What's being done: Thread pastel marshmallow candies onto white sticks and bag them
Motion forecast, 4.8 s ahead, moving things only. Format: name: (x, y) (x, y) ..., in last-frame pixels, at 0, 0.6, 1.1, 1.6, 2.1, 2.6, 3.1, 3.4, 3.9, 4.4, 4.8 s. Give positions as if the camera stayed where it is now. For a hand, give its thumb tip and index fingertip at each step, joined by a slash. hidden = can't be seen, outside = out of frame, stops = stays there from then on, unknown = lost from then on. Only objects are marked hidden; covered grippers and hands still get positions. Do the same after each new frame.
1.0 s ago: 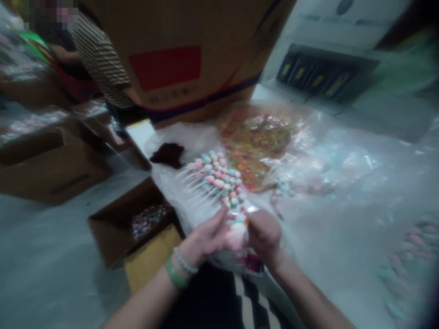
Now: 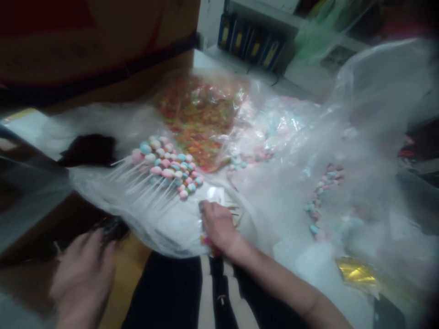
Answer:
small clear printed candy bag: (204, 224) (215, 213) (196, 215) (132, 210) (137, 213) (145, 210) (151, 212) (147, 215) (114, 213) (109, 210) (128, 200)
pastel marshmallow skewer: hidden hidden hidden hidden hidden hidden hidden hidden hidden (177, 184) (183, 206)
left hand: (113, 247)/(110, 229) (221, 211)/(217, 212) (202, 212)/(202, 213) (152, 207)/(152, 209) (162, 204)/(160, 205) (165, 201)/(164, 208) (164, 203)/(162, 207) (151, 200)/(153, 207) (131, 207)/(129, 210) (125, 209)/(124, 206) (133, 195)/(131, 197)
right hand: (207, 215)/(204, 208) (217, 206)/(218, 195) (201, 214)/(207, 221) (164, 220)/(168, 223) (165, 218)/(172, 216) (173, 210)/(177, 216) (173, 215)/(178, 221) (174, 212)/(175, 216) (161, 191)/(159, 194) (163, 191)/(168, 191) (204, 220)/(205, 227)

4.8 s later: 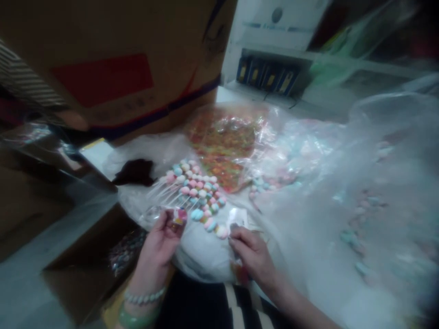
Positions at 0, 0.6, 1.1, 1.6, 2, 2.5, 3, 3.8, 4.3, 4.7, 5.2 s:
small clear printed candy bag: (168, 216) (175, 209) (180, 214) (180, 213) (185, 212) (189, 213) (188, 215) (194, 211) (199, 209) stops
pastel marshmallow skewer: (211, 225) (212, 230) (211, 229) (211, 231) (211, 232) (214, 228) (217, 232) (219, 231) (222, 227) (220, 227) (216, 228)
left hand: (168, 211)/(167, 213) (178, 207)/(180, 208) (181, 210)/(181, 213) (183, 208)/(184, 213) (188, 210)/(188, 214) (189, 210)/(193, 214) (192, 213)/(192, 217) (196, 213)/(199, 214) (207, 212)/(212, 213) (212, 213)/(215, 217) (202, 211)/(204, 204)
right hand: (232, 241)/(233, 249) (242, 244)/(238, 256) (231, 243)/(229, 250) (225, 244)/(227, 250) (226, 247)/(227, 250) (231, 241)/(227, 246) (241, 249)/(234, 253) (238, 246)/(233, 248) (239, 241)/(235, 243) (235, 243)/(232, 247) (233, 242)/(225, 242)

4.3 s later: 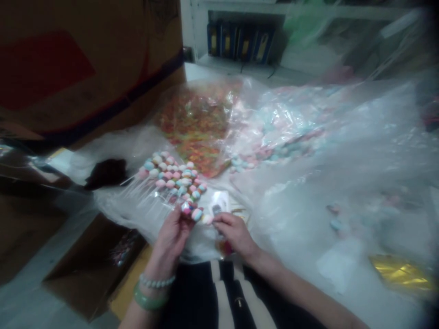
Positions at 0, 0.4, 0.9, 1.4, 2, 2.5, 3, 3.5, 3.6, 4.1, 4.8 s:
left hand: (183, 203)/(188, 203) (188, 203)/(192, 206) (178, 203)/(179, 196) (183, 204)/(186, 202) (187, 205)/(192, 205) (180, 201)/(182, 198) (184, 201)/(186, 201) (181, 201)/(189, 201) (182, 201)/(189, 202) stops
right hand: (215, 225)/(211, 227) (213, 227)/(210, 231) (211, 227)/(204, 228) (213, 226)/(210, 229) (211, 232)/(212, 230) (210, 232)/(211, 229) (215, 228)/(214, 228) (211, 232)/(208, 239) (211, 233)/(208, 240) (211, 226)/(210, 229) (211, 230)/(209, 234)

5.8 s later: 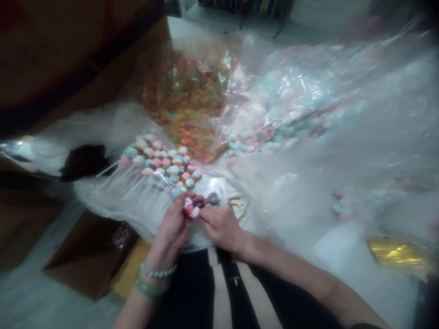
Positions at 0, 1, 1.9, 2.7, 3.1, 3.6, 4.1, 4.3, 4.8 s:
small clear printed candy bag: (176, 194) (164, 193) (170, 194) (179, 189) (172, 194) (169, 198) (177, 204) (186, 198) (200, 189)
pastel marshmallow skewer: (187, 203) (177, 200) (181, 201) (181, 191) (172, 194) (169, 198) (177, 204) (186, 198) (200, 189)
left hand: (184, 190)/(192, 195) (169, 186)/(176, 188) (172, 188)/(176, 186) (203, 200)/(202, 198) (198, 201)/(199, 202) (193, 198)/(199, 200) (199, 211)/(206, 206) (202, 213)/(201, 224) (199, 205)/(199, 210)
right hand: (202, 219)/(198, 222) (201, 218)/(200, 223) (204, 219)/(207, 217) (208, 211)/(199, 211) (203, 214)/(194, 208) (197, 217)/(193, 216) (196, 210)/(199, 218) (199, 214)/(201, 201) (230, 191)/(229, 193)

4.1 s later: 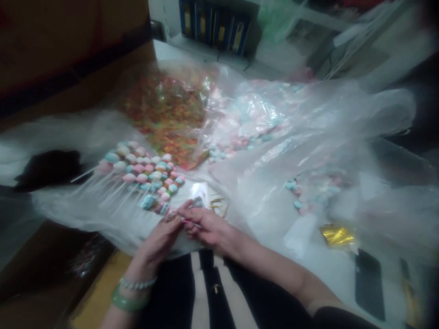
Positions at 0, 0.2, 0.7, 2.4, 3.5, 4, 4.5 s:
small clear printed candy bag: (160, 207) (170, 201) (183, 194) (197, 222) (153, 251) (65, 271) hidden
pastel marshmallow skewer: (160, 207) (170, 201) (183, 194) (197, 222) (153, 251) (65, 271) hidden
small clear printed candy bag: hidden hidden (197, 204) (197, 204) (197, 204) (200, 218) (182, 220)
left hand: (183, 213)/(189, 209) (185, 215)/(184, 227) (182, 209)/(182, 215) (191, 225)/(185, 238) (153, 253)/(162, 242) (68, 267)/(62, 258) (195, 210)/(194, 203)
right hand: (179, 213)/(182, 220) (182, 215)/(184, 203) (212, 195)/(211, 196) (187, 234)/(188, 235) (156, 248)/(159, 253) (203, 205)/(203, 200) unknown

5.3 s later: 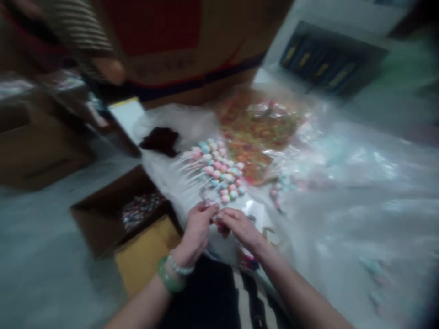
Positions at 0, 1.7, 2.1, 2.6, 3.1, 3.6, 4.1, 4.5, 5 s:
small clear printed candy bag: (213, 213) (194, 193) (206, 197) (213, 192) (227, 200) (221, 198) (230, 199) (233, 199) (225, 198)
pastel marshmallow skewer: hidden (228, 214) (225, 215) (225, 211) (227, 206) (221, 202) (229, 200) (232, 200) (223, 199)
left hand: (220, 205)/(217, 208) (189, 187)/(192, 190) (209, 188)/(206, 192) (220, 196)/(217, 194) (234, 204)/(230, 202) (228, 197)/(223, 195) (239, 217)/(234, 216) (240, 220)/(236, 221) (238, 204)/(237, 208)
right hand: (215, 217)/(220, 226) (247, 237)/(251, 252) (249, 238)/(245, 247) (241, 237)/(243, 250) (234, 229)/(230, 239) (240, 230)/(233, 227) (234, 225)/(230, 210) (242, 223)/(233, 211) (238, 224)/(230, 219)

